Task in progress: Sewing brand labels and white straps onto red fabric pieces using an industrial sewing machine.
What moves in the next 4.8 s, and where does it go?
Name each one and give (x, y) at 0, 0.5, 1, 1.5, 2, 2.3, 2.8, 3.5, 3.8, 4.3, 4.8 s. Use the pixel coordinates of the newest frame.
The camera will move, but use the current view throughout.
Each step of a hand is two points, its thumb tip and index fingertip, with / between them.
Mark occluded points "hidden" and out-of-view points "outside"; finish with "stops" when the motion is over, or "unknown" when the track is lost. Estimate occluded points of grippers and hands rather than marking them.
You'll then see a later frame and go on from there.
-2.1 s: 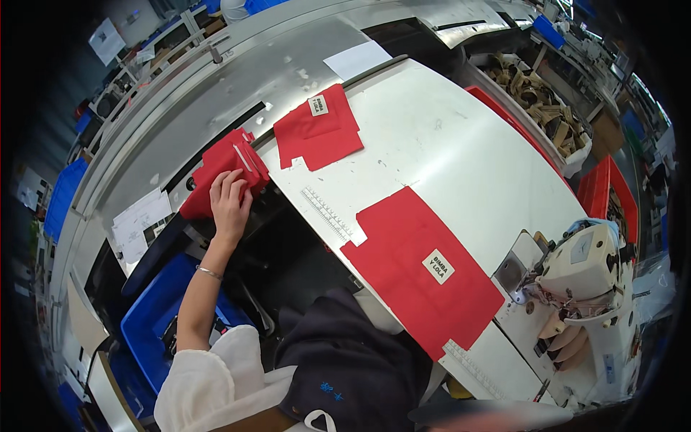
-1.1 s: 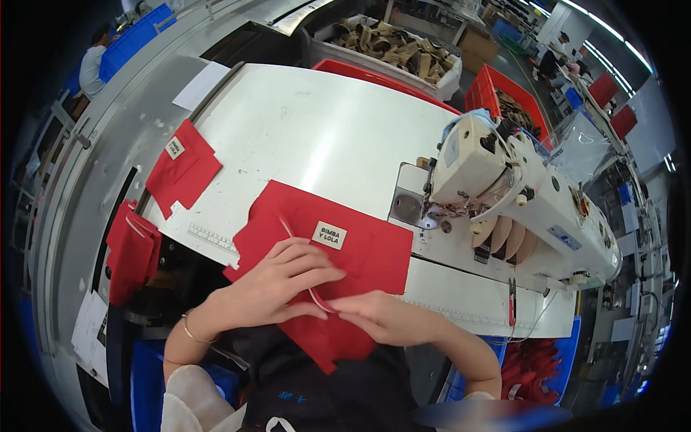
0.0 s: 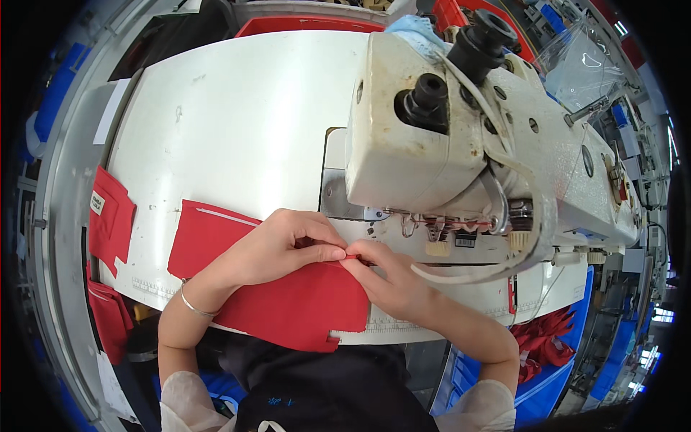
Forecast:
red fabric panel with white strip: (275, 283) (269, 299) (271, 291) (278, 300) (263, 275) (247, 240) stops
left hand: (338, 253)/(342, 248) (334, 237)/(332, 230) (337, 246)/(340, 240) (342, 244)/(342, 239) (347, 244)/(351, 235) (342, 238)/(341, 234) (342, 239)/(341, 233) (343, 237)/(340, 233) (340, 238)/(338, 234) (341, 237)/(338, 234) (344, 233)/(343, 229)
right hand: (352, 273)/(345, 261) (351, 269)/(345, 259) (357, 256)/(349, 252) (357, 258)/(354, 253) (364, 282)/(350, 266) (360, 282)/(359, 264) (361, 285)/(357, 263) (362, 284)/(359, 265) (366, 278)/(357, 264) (364, 284)/(358, 262) (368, 271)/(360, 255)

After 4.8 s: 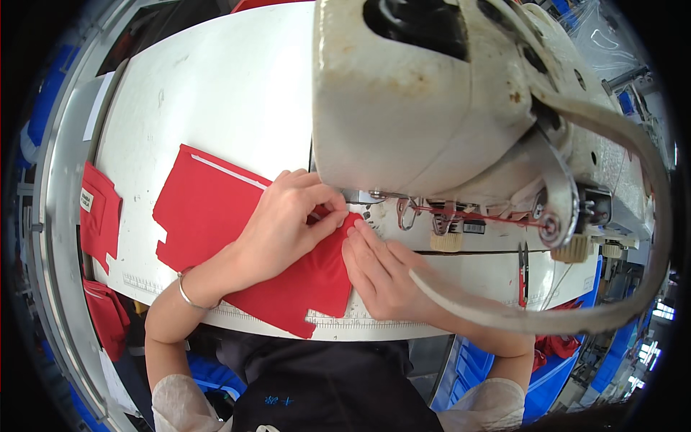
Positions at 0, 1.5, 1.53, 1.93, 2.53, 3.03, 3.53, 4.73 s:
red fabric panel with white strip: (231, 227) (245, 191) (246, 190) (242, 195) (242, 197) (244, 193) (240, 184) (256, 189)
left hand: (339, 217)/(338, 214) (352, 185)/(361, 158) (350, 187)/(360, 161) (312, 219)/(337, 208) (323, 223)/(343, 213) (329, 207)/(339, 199) (331, 186)/(334, 180) (341, 255)/(351, 226)
right hand: (368, 260)/(358, 242) (368, 185)/(341, 175) (387, 200)/(360, 190) (373, 263)/(357, 241) (380, 266)/(365, 242) (394, 235)/(370, 223) (399, 211)/(385, 202) (386, 241)/(371, 218)

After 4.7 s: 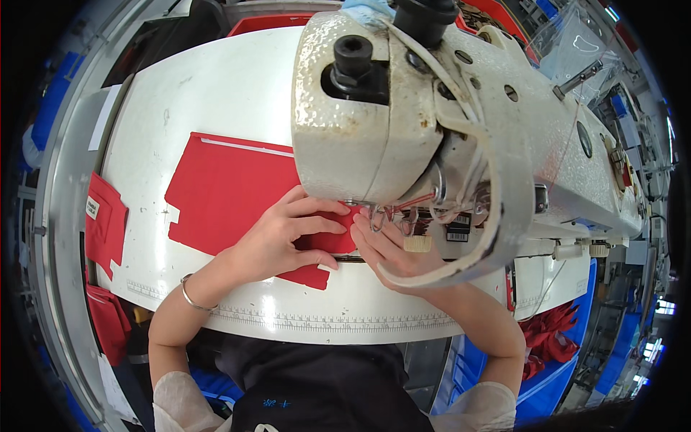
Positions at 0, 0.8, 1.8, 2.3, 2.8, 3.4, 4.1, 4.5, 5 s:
red fabric panel with white strip: (254, 203) (278, 207) (256, 186) stops
red fabric panel with white brand patch: hidden (304, 252) (274, 244) stops
black printed care labels: hidden hidden (484, 215) (338, 298) (329, 292) (319, 318) (327, 315) (328, 316) (318, 318)
left hand: (331, 264)/(340, 237) (305, 161)/(319, 144) (355, 328)/(373, 317) (343, 289)/(361, 291) (333, 288)/(352, 292) (316, 320)/(332, 324) (323, 318)/(328, 325) (327, 318)/(332, 324) (321, 318)/(323, 332)
right hand: (374, 251)/(359, 229) (369, 261)/(358, 241) (491, 228)/(488, 216) (464, 223)/(461, 203) (462, 223)/(466, 218) (336, 337)/(323, 303) (331, 347)/(348, 299) (333, 348)/(348, 302) (364, 335)/(348, 327)

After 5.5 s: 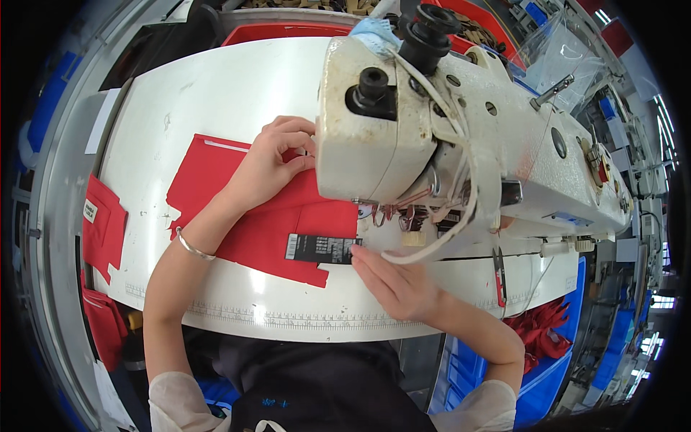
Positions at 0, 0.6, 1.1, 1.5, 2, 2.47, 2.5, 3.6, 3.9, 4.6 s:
red fabric panel with white strip: (227, 178) (246, 186) (238, 180) (239, 180) (240, 182) (240, 182) (240, 182) (208, 191) (226, 184) (231, 181)
red fabric panel with white brand patch: (270, 240) (296, 264) (298, 261) (299, 261) (299, 263) (299, 264) (299, 263) (229, 241) (231, 239) (230, 232)
black printed care labels: (322, 249) (334, 221) hidden hidden hidden hidden hidden hidden hidden hidden
left hand: (310, 161)/(321, 144) (322, 214)/(327, 206) (318, 211)/(328, 199) (324, 213)/(336, 202) (323, 214)/(335, 202) (323, 215)/(332, 207) (323, 215)/(332, 207) (315, 251)/(334, 232) (319, 247)/(337, 229) (321, 252)/(338, 236)
right hand: (371, 269)/(365, 256) (367, 241)/(356, 221) (370, 241)/(354, 225) (371, 240)/(348, 223) (370, 242)/(350, 224) (371, 240)/(351, 223) (371, 240)/(351, 223) (364, 261)/(365, 245) (372, 245)/(363, 228) (379, 270)/(365, 248)

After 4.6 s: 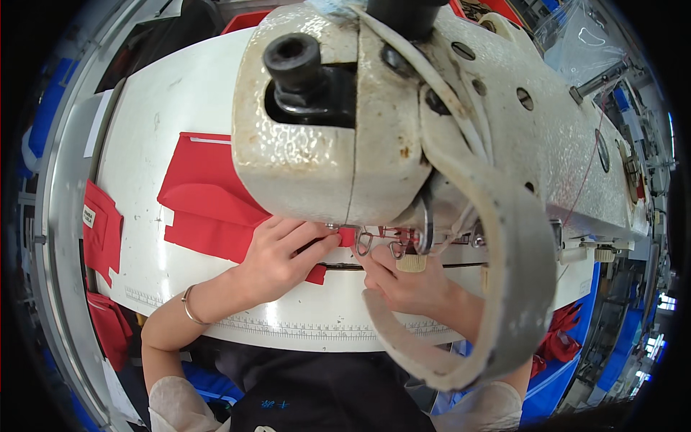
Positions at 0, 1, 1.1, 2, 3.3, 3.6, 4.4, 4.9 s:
red fabric panel with white strip: (216, 184) (232, 152) (232, 152) (248, 206) (278, 294) (279, 292) (292, 281) (287, 283)
red fabric panel with white brand patch: (218, 238) (217, 200) (216, 201) hidden hidden hidden hidden hidden
left hand: (315, 256)/(332, 240) (301, 217)/(326, 200) (306, 213)/(332, 198) (241, 213)/(225, 177) (325, 233)/(315, 211) (333, 229)/(328, 206) (324, 232)/(336, 219) (315, 233)/(328, 221)
right hand: (380, 274)/(363, 251) (376, 250)/(370, 229) (375, 252)/(367, 232) (341, 306)/(326, 272) (358, 272)/(334, 261) (354, 278)/(334, 260) (373, 243)/(352, 233) (364, 267)/(346, 243)

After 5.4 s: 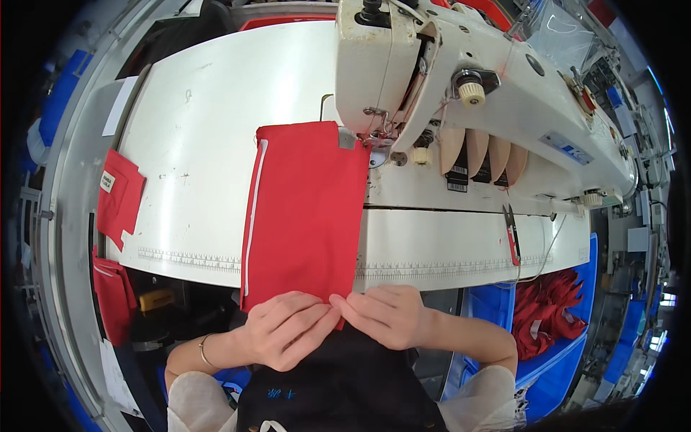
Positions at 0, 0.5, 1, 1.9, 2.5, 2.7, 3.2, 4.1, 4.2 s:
red fabric panel with white strip: (306, 216) (297, 222) (306, 214) (285, 178) (284, 136) (279, 126) (287, 103) (273, 178) (283, 174)
left hand: (326, 326)/(333, 309) (292, 316)/(302, 305) (323, 329)/(323, 324) (358, 210)/(360, 186) (335, 220)/(354, 195) (323, 213)/(342, 196) (321, 180)/(335, 169) (280, 189)/(259, 178) (293, 186)/(275, 178)
right hand: (359, 318)/(341, 301) (350, 296)/(329, 279) (359, 328)/(346, 310) (387, 256)/(375, 246) (385, 211)/(370, 197) (394, 209)/(378, 197) (403, 207)/(395, 204) (347, 270)/(336, 228) (346, 273)/(336, 230)

